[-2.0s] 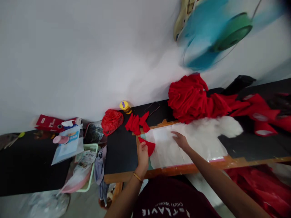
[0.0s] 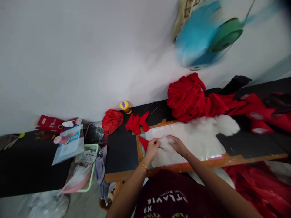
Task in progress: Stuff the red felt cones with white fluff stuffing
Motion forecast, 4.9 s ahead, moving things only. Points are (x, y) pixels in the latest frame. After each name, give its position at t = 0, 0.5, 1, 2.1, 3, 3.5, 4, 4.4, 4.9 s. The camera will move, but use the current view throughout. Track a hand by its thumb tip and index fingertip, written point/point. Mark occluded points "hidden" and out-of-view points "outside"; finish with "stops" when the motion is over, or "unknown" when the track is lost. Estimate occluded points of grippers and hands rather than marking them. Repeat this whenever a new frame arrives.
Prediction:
white fluff clump: (165, 144) (167, 140) (167, 141) (165, 140) (165, 138) (164, 139) (166, 141) (161, 138) (164, 141)
left hand: (162, 141)/(161, 142) (166, 143)/(163, 137) (171, 143)/(166, 136) (161, 140)/(158, 134) (164, 141)/(159, 136) (164, 142)/(159, 135) unknown
right hand: (168, 141)/(165, 138) (169, 137)/(168, 135) (170, 137)/(169, 135) (168, 140)/(168, 139) (168, 139)/(167, 137) (167, 139)/(165, 137) (173, 142)/(171, 135) (172, 138)/(170, 134) (172, 142)/(169, 140)

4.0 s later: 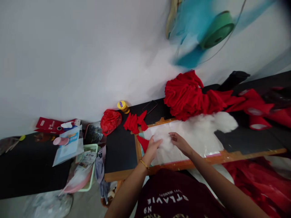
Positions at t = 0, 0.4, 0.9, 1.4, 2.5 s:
white fluff clump: (164, 139) (159, 136) (162, 140) (163, 141) (157, 154)
right hand: (170, 140)/(169, 134) (169, 137)/(167, 132) (170, 140)/(166, 139) (166, 146)/(164, 137) (159, 157)/(153, 150)

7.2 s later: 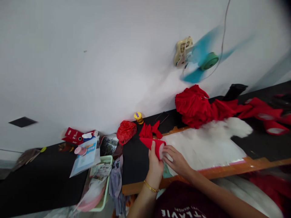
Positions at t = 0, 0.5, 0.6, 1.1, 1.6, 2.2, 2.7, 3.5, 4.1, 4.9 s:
red felt cone: (153, 145) (164, 146) (164, 147) (157, 142) (159, 141) (162, 140) (160, 139) (167, 139) (171, 143) (170, 141)
white fluff clump: (162, 151) (162, 148) (162, 148) (162, 145) (164, 145) (168, 142) (168, 146) hidden hidden hidden
right hand: (164, 156)/(161, 154) (170, 157)/(169, 161) (169, 155)/(169, 159) (169, 155)/(162, 149) (166, 148)/(163, 145) (173, 137)/(171, 136) (169, 147)/(163, 143) (175, 141)/(172, 141) (178, 143)/(178, 143) (174, 149)/(170, 146)

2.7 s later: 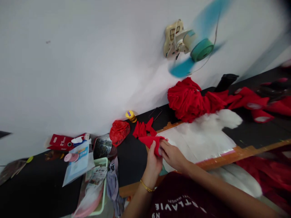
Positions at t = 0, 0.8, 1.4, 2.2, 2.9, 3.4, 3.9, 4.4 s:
red felt cone: (152, 142) (160, 142) (165, 145) (163, 144) (160, 142) (157, 141) (163, 144) (164, 146)
white fluff clump: (161, 150) hidden hidden hidden hidden (163, 145) (167, 147) (167, 148)
left hand: (155, 141)/(161, 139) (156, 142)/(160, 140) (166, 142)/(163, 138) (162, 140)/(161, 137) (160, 140)/(157, 136) (155, 136)/(157, 135) (160, 137)/(164, 138) (158, 139)/(163, 139)
right hand: (162, 150)/(156, 146) (168, 144)/(166, 144) (172, 145)/(172, 145) (168, 151)/(164, 149) (167, 152)/(161, 152) (174, 145)/(171, 141) (169, 142)/(170, 144) (171, 148)/(170, 138)

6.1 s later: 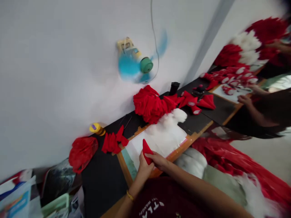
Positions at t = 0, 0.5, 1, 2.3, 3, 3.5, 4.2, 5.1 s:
red felt cone: (147, 152) (258, 185) hidden hidden hidden hidden hidden hidden
red felt cone: (120, 134) (120, 134) (120, 134) (120, 134) (120, 134) (120, 134) (145, 155) (142, 157)
small white fluff tuft: hidden hidden hidden (146, 142) (144, 146) (153, 130) hidden (148, 156)
right hand: (145, 153)/(144, 155) (233, 167)/(229, 166) unknown

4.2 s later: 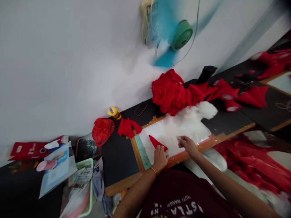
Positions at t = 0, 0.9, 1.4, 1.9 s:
red felt cone: (157, 144) (152, 147) (152, 155) (149, 149)
small white fluff tuft: hidden (161, 148) (158, 146) (154, 146)
left hand: (168, 155)/(166, 149) (156, 149)/(150, 139) (150, 150)/(153, 146) (149, 143)/(150, 144)
right hand: (178, 138)/(178, 139) (162, 148)/(160, 149) (160, 147)/(156, 148) (156, 146)/(154, 146)

